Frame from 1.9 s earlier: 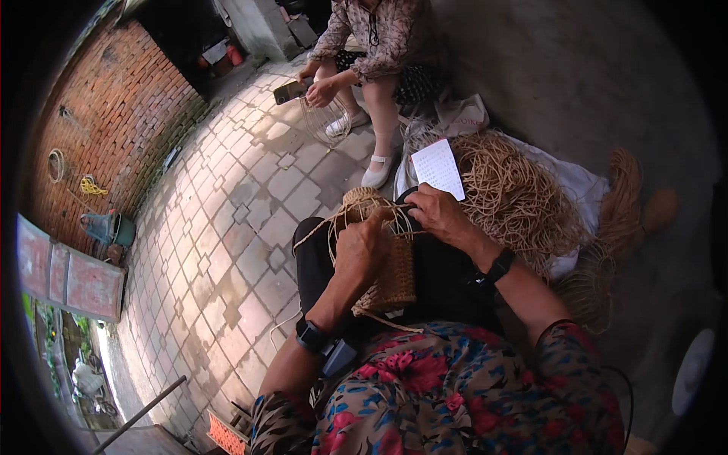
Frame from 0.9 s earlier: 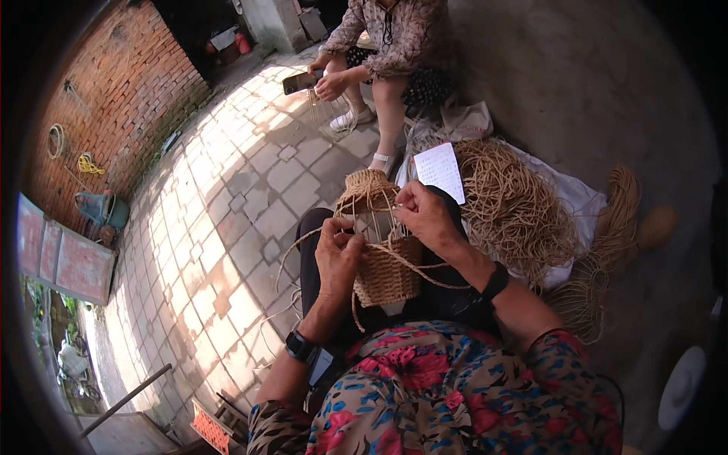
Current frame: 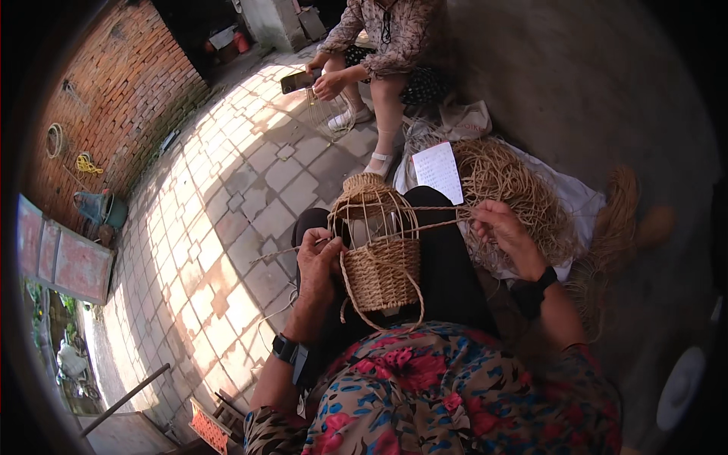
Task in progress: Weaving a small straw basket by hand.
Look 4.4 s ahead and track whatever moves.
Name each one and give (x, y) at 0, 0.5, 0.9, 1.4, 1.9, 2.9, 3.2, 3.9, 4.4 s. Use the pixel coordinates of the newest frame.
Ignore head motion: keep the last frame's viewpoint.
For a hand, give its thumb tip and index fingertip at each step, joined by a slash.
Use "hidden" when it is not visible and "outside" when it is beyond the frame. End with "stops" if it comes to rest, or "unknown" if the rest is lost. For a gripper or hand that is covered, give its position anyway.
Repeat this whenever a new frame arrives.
twisted straw weaving cord: (441, 223) (411, 203) (462, 240) (449, 232) (433, 235) (409, 208) (423, 216) (430, 199) (430, 199)
left hand: (337, 238)/(328, 235) (339, 238)/(334, 236) (335, 241)/(330, 238) (331, 239)/(325, 237) (337, 242)/(334, 236) (387, 242)/(386, 229) (373, 241)/(367, 236) (295, 240)/(286, 221) (248, 265)/(220, 226)
right hand: (475, 208)/(476, 215) (418, 209)/(422, 186) (523, 234)/(526, 239) (454, 235)/(435, 245) (443, 229)/(443, 240) (405, 218)/(416, 220) (440, 223)/(446, 225) (477, 192)/(483, 173) (461, 186)/(457, 127)

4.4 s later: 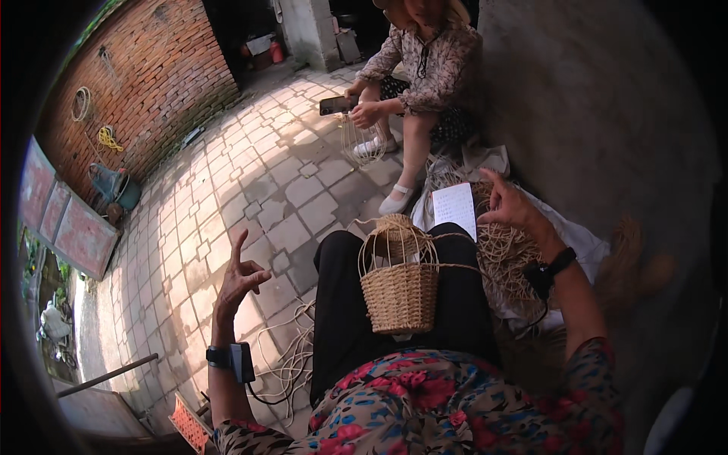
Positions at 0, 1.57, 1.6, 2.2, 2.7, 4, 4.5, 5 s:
twisted straw weaving cord: (448, 235) (448, 235) (448, 235) (448, 235) (448, 235) (448, 235) (446, 237) (427, 235)
left hand: (270, 274)/(244, 232) (299, 272)/(276, 229) (300, 271)/(279, 230) (299, 288)/(302, 278) (298, 284)/(304, 279) (345, 272)/(348, 268) (412, 251)/(419, 244) (409, 258)/(415, 248)
right hand: (480, 226)/(482, 170) (474, 215)/(475, 177) (473, 211)/(475, 178) (443, 170)/(450, 151) (439, 171)/(449, 155) (468, 249)/(469, 239) (447, 267)/(447, 267) (452, 240)/(452, 235)

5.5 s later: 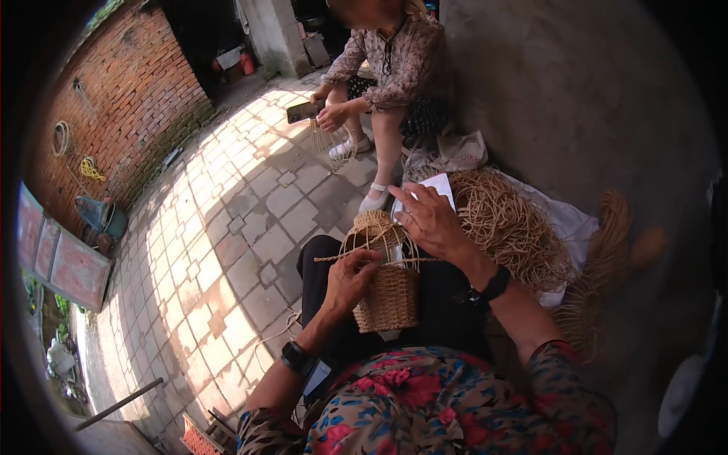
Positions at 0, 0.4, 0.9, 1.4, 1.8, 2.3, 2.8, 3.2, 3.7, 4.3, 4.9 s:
small woven straw basket: (382, 276) (383, 276) (382, 274) (371, 255) (380, 269) (378, 271) (372, 275) stops
twisted straw weaving cord: (366, 247) (369, 244) (405, 258) (386, 252) (439, 235) (433, 258) stops
left hand: (374, 267)/(377, 259) (374, 265)/(377, 257) (365, 261)/(368, 264) (355, 249)/(357, 249) (364, 261)/(367, 259) (352, 265)/(351, 248) (361, 274)/(355, 249) (370, 269)/(361, 244) (360, 247)/(359, 225) (374, 282)/(360, 256) (397, 271)/(380, 240)
right hand: (401, 216)/(397, 190) (407, 227)/(404, 217) (430, 249)/(431, 243) (405, 254)/(408, 250) (531, 173)/(530, 167) (406, 262)/(395, 242) (381, 270)/(380, 237) (385, 269)/(383, 238) (379, 246)/(375, 226) (389, 288)/(385, 253) (406, 250)/(401, 231)

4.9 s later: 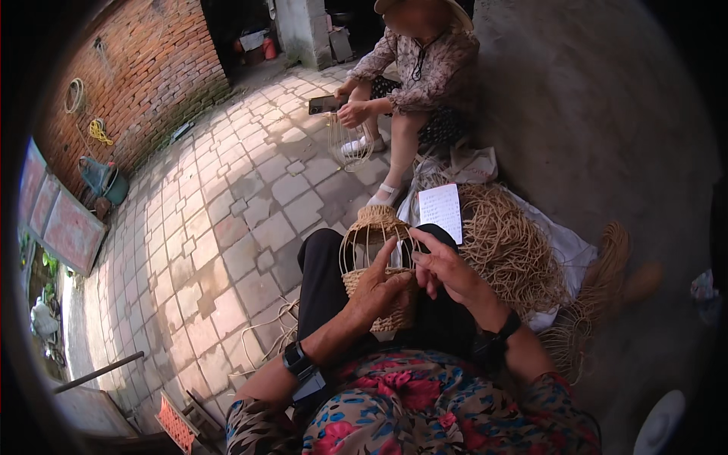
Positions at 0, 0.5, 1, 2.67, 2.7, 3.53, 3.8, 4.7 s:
twisted straw weaving cord: (443, 264) (443, 264) (443, 264) (443, 264) (443, 264) (443, 264) (407, 271) (399, 261)
left hand: (406, 274)/(391, 240) (411, 254)/(393, 232) (415, 280)/(400, 255) (356, 304)/(361, 294) (357, 304)/(361, 293) (353, 299)/(358, 291) (354, 279)/(356, 276) (377, 268)/(371, 268)
right hand: (417, 254)/(411, 234) (419, 228)/(401, 229) (418, 268)/(401, 258) outside outside (460, 415)/(420, 423) (416, 283)/(417, 275) (410, 265)/(417, 262)

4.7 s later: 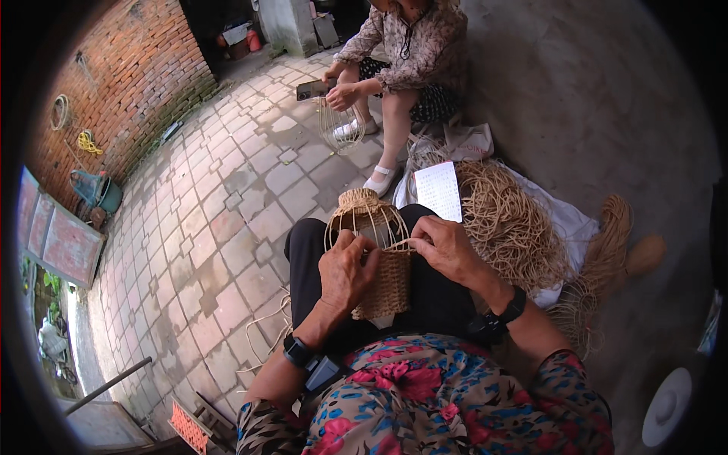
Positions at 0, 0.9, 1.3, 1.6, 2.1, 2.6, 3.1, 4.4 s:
twisted straw weaving cord: (398, 243) (381, 233) (374, 229) (373, 230) (363, 229) (369, 238) (327, 234) (376, 236)
left hand: (376, 252)/(370, 252) (359, 244)/(355, 216) (354, 245)/(355, 236) (354, 245)/(349, 236) (355, 248)/(355, 225) (354, 244)/(356, 224) (294, 219)/(286, 218) (359, 248)/(350, 224)
right hand: (410, 247)/(417, 243) (393, 250)/(395, 242) (391, 233)/(392, 227) (395, 230)/(396, 219) (378, 233)/(373, 220) (381, 241)/(385, 233) (380, 243)/(377, 231) (393, 240)/(388, 235)

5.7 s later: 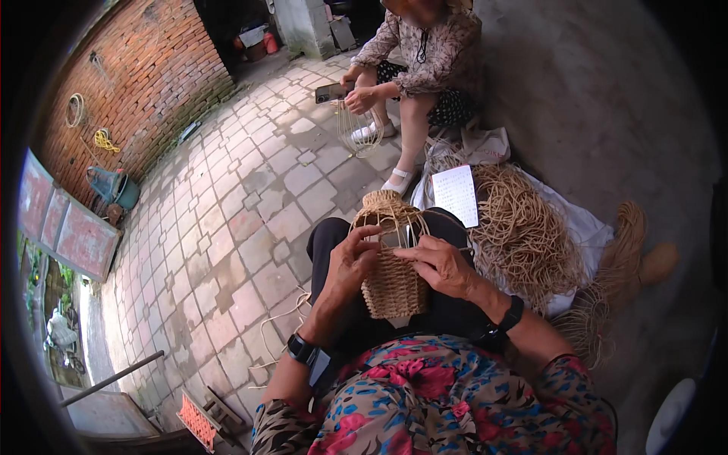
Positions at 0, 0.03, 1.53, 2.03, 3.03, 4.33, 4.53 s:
twisted straw weaving cord: (416, 213) (416, 212) (407, 221) (423, 214) (437, 216) (452, 211) (454, 217)
left hand: (375, 253)/(378, 231) (374, 254)/(378, 231) (370, 255)/(371, 235) (368, 253)/(370, 237) (366, 252)/(368, 239) (364, 251)/(366, 246) (370, 250)/(371, 246)
right hand: (419, 262)/(399, 252) (419, 262)/(399, 252) (407, 245)/(388, 232) (429, 250)/(409, 231) (444, 247)/(433, 231) (483, 211)/(479, 224) (505, 216)/(501, 228)

